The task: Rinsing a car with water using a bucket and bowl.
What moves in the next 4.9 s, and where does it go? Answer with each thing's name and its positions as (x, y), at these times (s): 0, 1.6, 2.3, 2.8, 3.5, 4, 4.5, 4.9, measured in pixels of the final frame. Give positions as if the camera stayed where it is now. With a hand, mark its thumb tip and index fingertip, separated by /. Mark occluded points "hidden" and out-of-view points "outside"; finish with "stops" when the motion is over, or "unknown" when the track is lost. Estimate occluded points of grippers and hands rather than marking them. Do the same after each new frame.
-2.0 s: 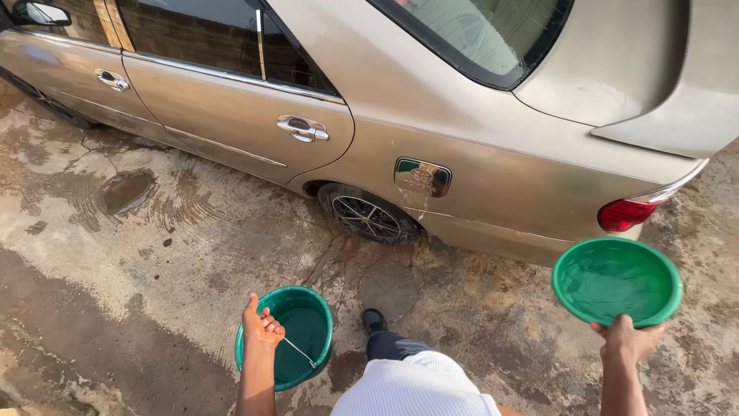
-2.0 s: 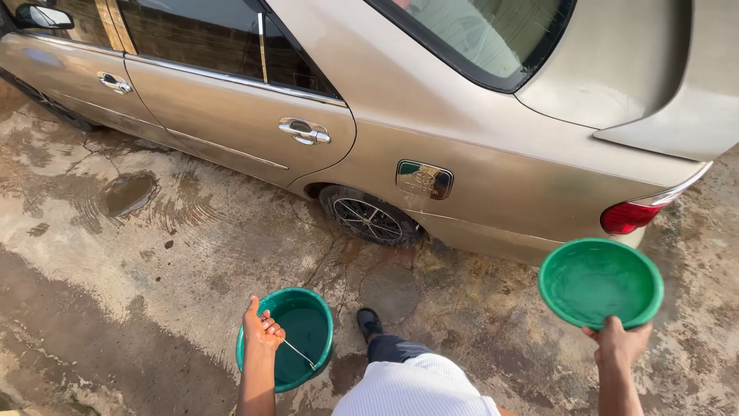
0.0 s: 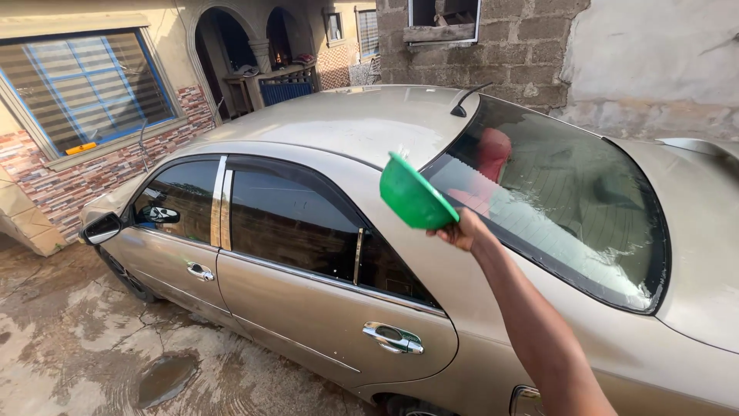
dark green bucket with wire handle: hidden hidden (206, 376) (203, 359) (198, 365) (197, 339) (126, 324) (81, 324)
green plastic bowl: (416, 194) (284, 233) (253, 333) (227, 293) (199, 283) (239, 271) (247, 323) (177, 338)
right hand: (444, 211)/(428, 220) (316, 241)/(311, 248) (276, 325)/(271, 331) (247, 310)/(242, 321) (219, 305)/(211, 313) (249, 295)/(238, 306) (256, 332)/(259, 336) (191, 345)/(192, 346)

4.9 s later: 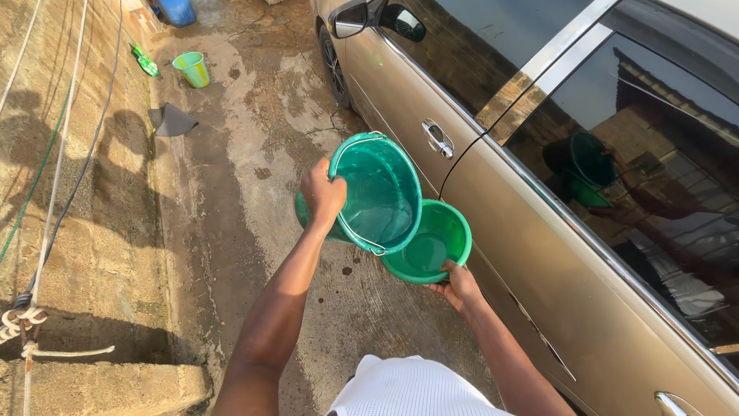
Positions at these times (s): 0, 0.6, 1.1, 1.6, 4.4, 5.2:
dark green bucket with wire handle: (366, 194) (351, 185) (353, 175) (374, 139) (403, 26) (375, 1)
green plastic bowl: (428, 242) (419, 235) (415, 237) (425, 219) hidden (422, 85)
left hand: (334, 178)/(333, 175) (327, 171)/(319, 167) (329, 162)/(320, 162) (325, 135)/(319, 135) (375, 9)/(364, 4) outside
right hand: (442, 262)/(439, 259) (434, 259)/(430, 260) (430, 262)/(423, 259) (446, 244)/(438, 240) unknown

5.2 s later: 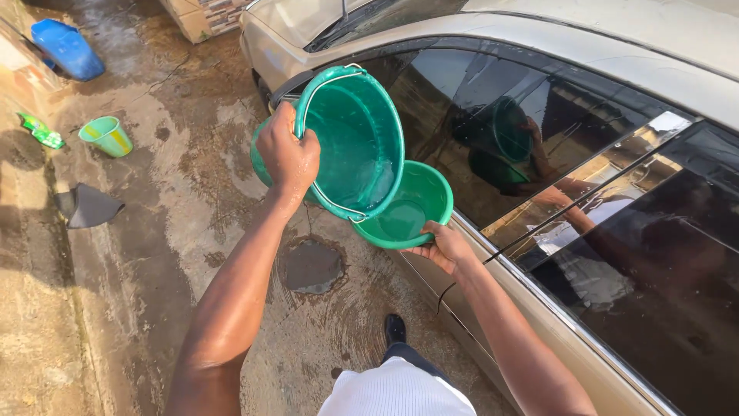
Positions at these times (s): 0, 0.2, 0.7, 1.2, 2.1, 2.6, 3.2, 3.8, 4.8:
dark green bucket with wire handle: (338, 143) (324, 140) (276, 103) (243, 78) (189, 77) (215, 118) (278, 136) (300, 205) (337, 234)
green plastic bowl: (406, 206) (388, 198) (339, 174) (305, 156) (384, 98) (600, 378) (415, 306) outside outside
left hand: (305, 130)/(293, 129) (296, 129)/(284, 126) (248, 100)/(239, 98) (210, 78)/(201, 77) (151, 67)/(131, 58) (188, 96)/(171, 89) (252, 112)/(231, 105) (273, 181)/(255, 174) (308, 213)/(299, 201)
right hand: (422, 225)/(415, 220) (404, 213)/(397, 210) (361, 183)/(352, 186) (329, 163)/(324, 164) (386, 127)/(390, 127) (549, 380)/outside (419, 340)/(424, 336) (732, 413)/outside outside

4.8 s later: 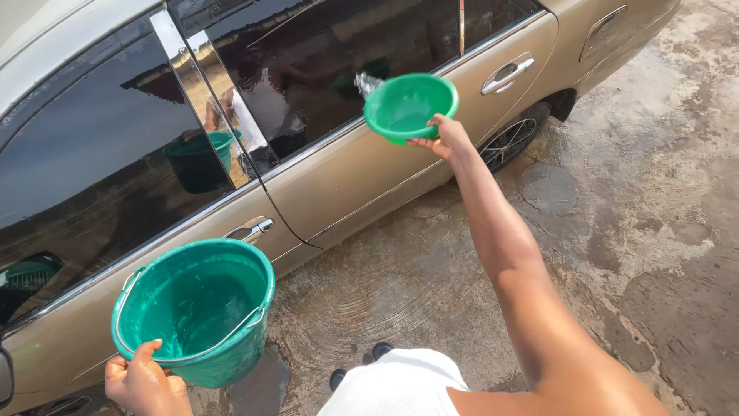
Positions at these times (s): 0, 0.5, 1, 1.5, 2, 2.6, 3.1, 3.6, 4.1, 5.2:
dark green bucket with wire handle: (196, 311) (186, 345) (169, 373) (157, 402) (162, 397) (163, 368) (89, 415) outside outside outside
green plastic bowl: (411, 107) (582, 96) (469, 103) (514, 165) (509, 87) (305, 312) (244, 360) (211, 399) outside (44, 390)
left hand: (157, 341)/(136, 351) (147, 377)/(121, 394) (134, 415)/outside outside outside outside outside outside outside outside
right hand: (431, 119)/(432, 119) (566, 117)/(620, 122) (481, 104)/(489, 103) (522, 166)/(547, 164) (515, 100)/(531, 94) (335, 308)/(333, 306) (275, 355)/(276, 353) (247, 388)/(250, 382) (225, 409)/(225, 404) (107, 371)/(110, 368)

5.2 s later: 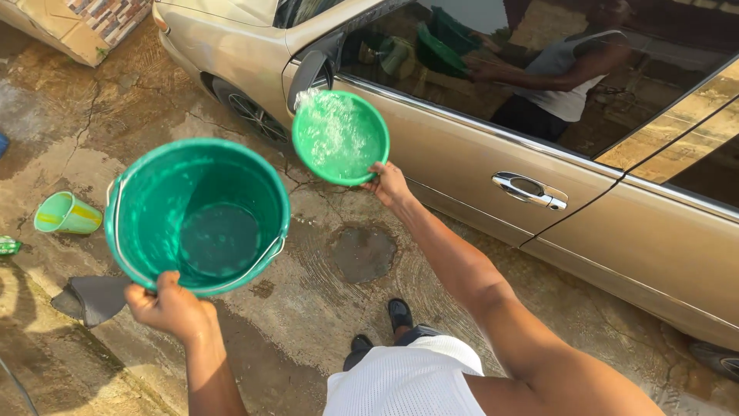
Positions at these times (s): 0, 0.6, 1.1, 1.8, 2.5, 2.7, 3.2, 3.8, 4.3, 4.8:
dark green bucket with wire handle: (199, 217) (208, 215) (219, 211) (157, 261) (143, 250) (133, 240) (132, 240) (108, 211) (50, 193) (60, 185)
green plastic bowl: (341, 138) (566, 210) (615, 269) (542, 163) (483, 42) (417, 36) (337, 134) (284, 142) (320, 168) (296, 127)
left hand: (173, 273)/(157, 284) (181, 254)/(165, 250) (190, 245)/(175, 240) (132, 305)/(114, 304) (123, 288)/(106, 292) (117, 282)/(101, 285) (119, 279)/(102, 286) (85, 247)/(68, 247) (33, 229)/(17, 229) (38, 216)/(24, 218)
right hand: (372, 167)/(374, 167) (559, 246)/(568, 246) (609, 292)/(616, 297) (541, 202)/(544, 196) (489, 76)/(491, 76) (439, 65)/(436, 70) (370, 151)/(370, 152) (300, 168)/(303, 166) (321, 193)/(330, 190) (301, 141)/(310, 141)

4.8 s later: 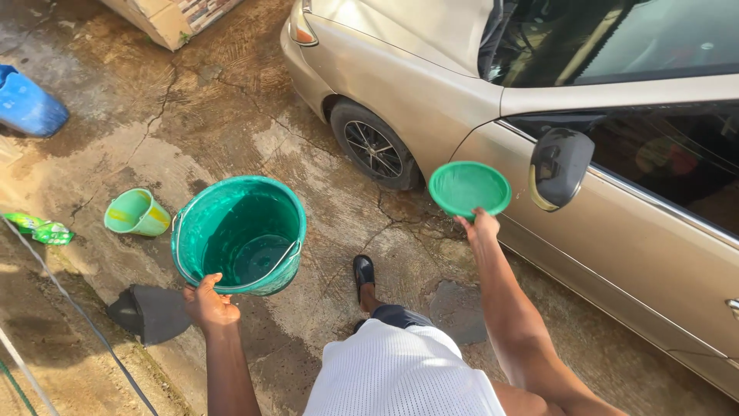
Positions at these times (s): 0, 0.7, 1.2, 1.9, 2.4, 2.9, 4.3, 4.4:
dark green bucket with wire handle: (240, 236) (219, 187) (253, 127) (235, 91) (266, 43) (285, 42) (241, 47) (238, 47)
green plastic bowl: (469, 190) (453, 114) (456, 149) (463, 47) (442, 55) (545, 18) outside outside
left hand: (216, 274)/(199, 273) (203, 222)/(186, 220) (233, 146)/(219, 146) (210, 105)/(203, 107) (240, 53)/(234, 52) (260, 51)/(255, 50) unknown
right hand: (475, 207)/(479, 207) (465, 141)/(468, 140) (478, 159)/(474, 164) (475, 60)/(477, 62) (459, 74)/(451, 79) (540, 39)/(543, 42) outside outside

